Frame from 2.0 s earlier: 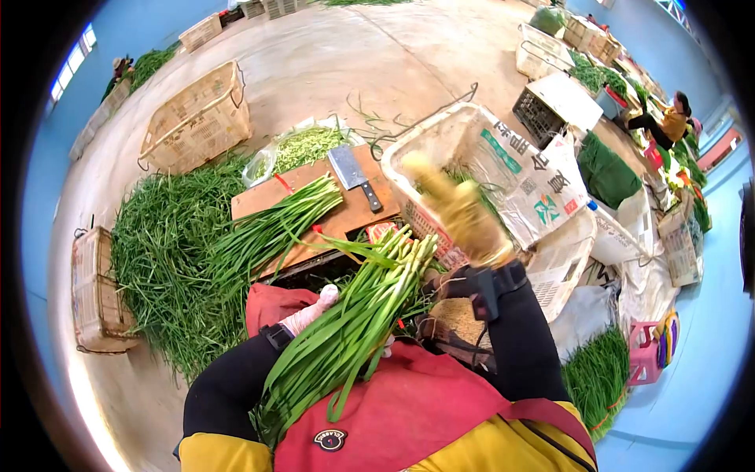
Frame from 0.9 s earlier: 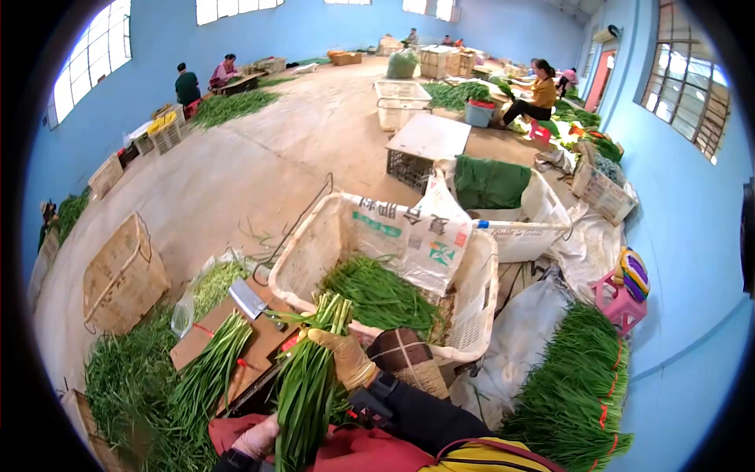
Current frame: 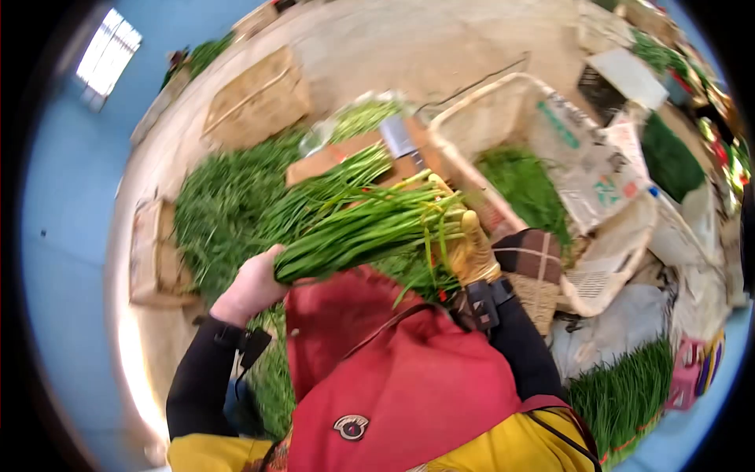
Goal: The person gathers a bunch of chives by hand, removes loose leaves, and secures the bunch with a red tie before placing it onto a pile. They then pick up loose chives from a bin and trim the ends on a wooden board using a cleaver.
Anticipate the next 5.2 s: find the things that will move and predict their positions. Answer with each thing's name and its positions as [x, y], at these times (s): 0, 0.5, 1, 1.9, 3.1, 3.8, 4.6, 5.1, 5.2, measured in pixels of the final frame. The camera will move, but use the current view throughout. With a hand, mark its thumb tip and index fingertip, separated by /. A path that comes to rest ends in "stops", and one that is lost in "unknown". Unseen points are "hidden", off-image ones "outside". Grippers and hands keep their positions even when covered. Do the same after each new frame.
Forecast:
bunch of green chives: [368, 231] [333, 283] [315, 248] [360, 228] [329, 292] [318, 288] stops
handful of loose chive leaves: hidden hidden hidden hidden hidden [385, 261] [392, 271] [482, 232] [455, 245]
left hand: [300, 276]/[295, 253] [288, 327]/[287, 304] [231, 248]/[229, 237] [301, 188]/[310, 172] [268, 333]/[271, 317] [271, 334]/[269, 319] [272, 310]/[274, 303] [270, 317]/[269, 311] [271, 318]/[270, 311]
right hand: [474, 209]/[437, 182] [392, 251]/[382, 251] [435, 217]/[420, 218] [392, 268]/[387, 174] [416, 247]/[409, 235] [382, 243]/[371, 237] [371, 272]/[360, 269] [485, 229]/[461, 212] [442, 247]/[432, 233]

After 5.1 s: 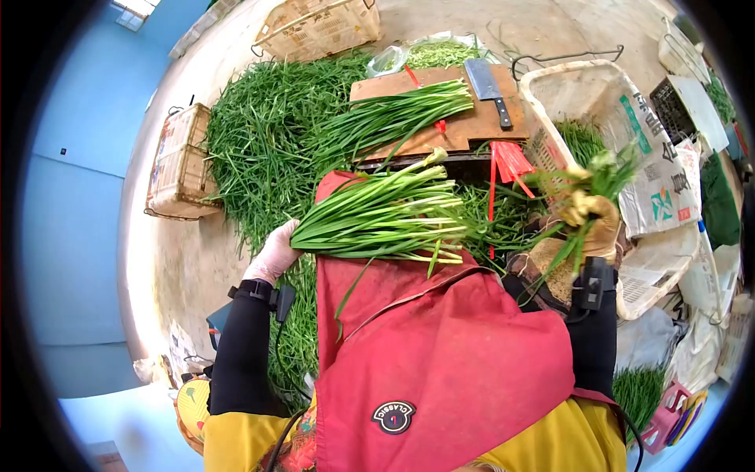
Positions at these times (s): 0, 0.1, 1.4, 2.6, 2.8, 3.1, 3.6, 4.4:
handful of loose chive leaves: [586, 201] [552, 205] [485, 216] hidden hidden hidden hidden hidden
left hand: [310, 239]/[312, 232] [311, 241]/[312, 232] [296, 222]/[305, 226] [304, 236]/[309, 230] [304, 239]/[308, 233] [306, 239]/[308, 232] [308, 245]/[309, 237] [308, 245]/[311, 235]
right hand: [591, 198]/[569, 172] [541, 203]/[529, 185] [472, 207]/[452, 185] [431, 207]/[421, 190] [458, 179]/[454, 181] [448, 212]/[451, 201] [496, 154]/[489, 154] [510, 213]/[511, 207]

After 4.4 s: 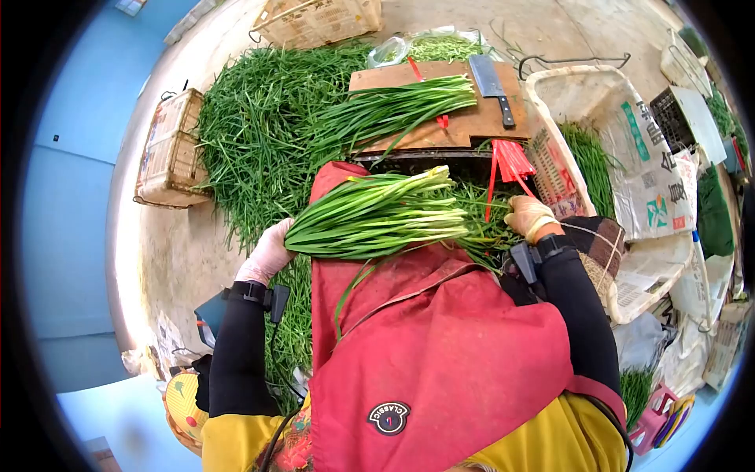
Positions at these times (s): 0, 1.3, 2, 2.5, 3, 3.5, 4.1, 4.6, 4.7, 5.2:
bunch of green chives: [375, 218] [376, 219] [375, 219] [371, 233] [368, 252] [362, 242] [362, 244] [375, 232] [373, 226] [373, 233]
left hand: [303, 240]/[306, 229] [296, 224]/[305, 225] [296, 228]/[303, 228] [278, 228]/[293, 210] [280, 239]/[299, 218] [280, 240]/[300, 213] [284, 241]/[304, 216] [298, 250]/[305, 235] [300, 255]/[308, 243] [300, 250]/[308, 231]
right hand: [510, 213]/[511, 207] [432, 204]/[427, 196] [420, 196]/[419, 189] [477, 194]/[480, 195] [442, 212]/[440, 211] [433, 230]/[429, 218] [410, 245]/[408, 231] [475, 227]/[475, 208] [460, 215]/[456, 194] [439, 198]/[437, 193]

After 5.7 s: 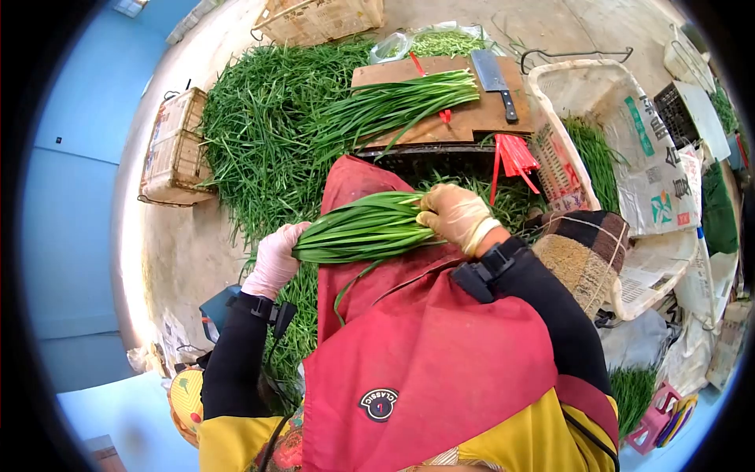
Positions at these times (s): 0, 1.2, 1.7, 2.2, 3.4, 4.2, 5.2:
bunch of green chives: [370, 228] [392, 219] [382, 217] [381, 217] [381, 219] [364, 223] [361, 229]
left hand: [298, 243]/[309, 222] [301, 233]/[315, 227] [299, 231]/[309, 210] [303, 235]/[311, 215] [303, 237]/[312, 217] [314, 258]/[311, 236] [317, 263]/[307, 236]
right hand: [419, 213]/[426, 207] [500, 211]/[500, 203] [468, 205]/[456, 186] [461, 204]/[451, 183] [453, 192]/[447, 185] [573, 83]/[567, 77] [467, 161]/[448, 163]

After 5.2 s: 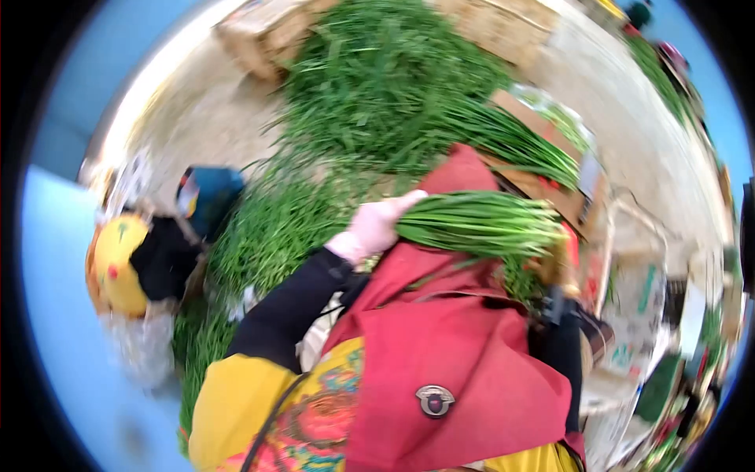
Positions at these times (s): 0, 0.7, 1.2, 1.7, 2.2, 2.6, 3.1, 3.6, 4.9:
bunch of green chives: [478, 223] [503, 224] [494, 224] [490, 222] [488, 220] [493, 218] [487, 216] [500, 220] [496, 219]
left hand: [406, 219]/[424, 191] [421, 249]/[424, 242] [424, 252]/[430, 243] [421, 249]/[426, 239] [423, 248]/[426, 240] [425, 248]/[430, 241] [418, 247]/[422, 240] [422, 247]/[424, 240] [437, 255]/[444, 242]
right hand: [564, 233]/[544, 222] [585, 243]/[574, 230] [529, 231]/[534, 242] [559, 282]/[563, 284] [549, 239]/[551, 252] [537, 217]/[537, 222] [559, 281]/[560, 278] [546, 256]/[539, 235] [591, 295]/[579, 285]

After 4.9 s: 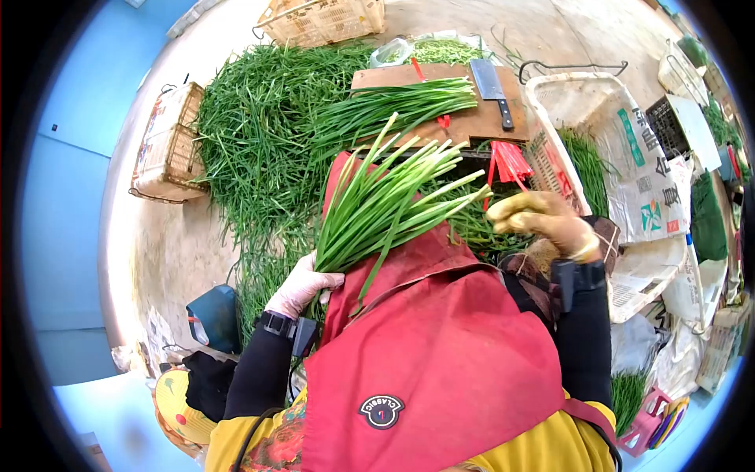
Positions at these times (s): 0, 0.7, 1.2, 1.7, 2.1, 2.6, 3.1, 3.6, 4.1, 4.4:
bunch of green chives: [380, 208] [409, 231] [395, 248] [416, 239] [451, 250] [447, 250] [439, 256] [428, 263] [430, 272] [431, 272]
left hand: [343, 278]/[346, 261] [337, 306]/[351, 259] [285, 282]/[295, 271] [416, 243]/[428, 181] [450, 283]/[466, 236] [442, 275]/[454, 234] [428, 270]/[441, 243] [418, 273]/[438, 247] [412, 276]/[433, 255] [414, 278]/[434, 259]
right hand: [513, 220]/[498, 215] [481, 197]/[449, 182] [464, 174]/[436, 166] [480, 183]/[441, 151] [553, 158]/[526, 150] [525, 186]/[518, 178] [490, 194]/[488, 186] [485, 203]/[475, 190] [490, 217]/[484, 210] [491, 214]/[489, 214]

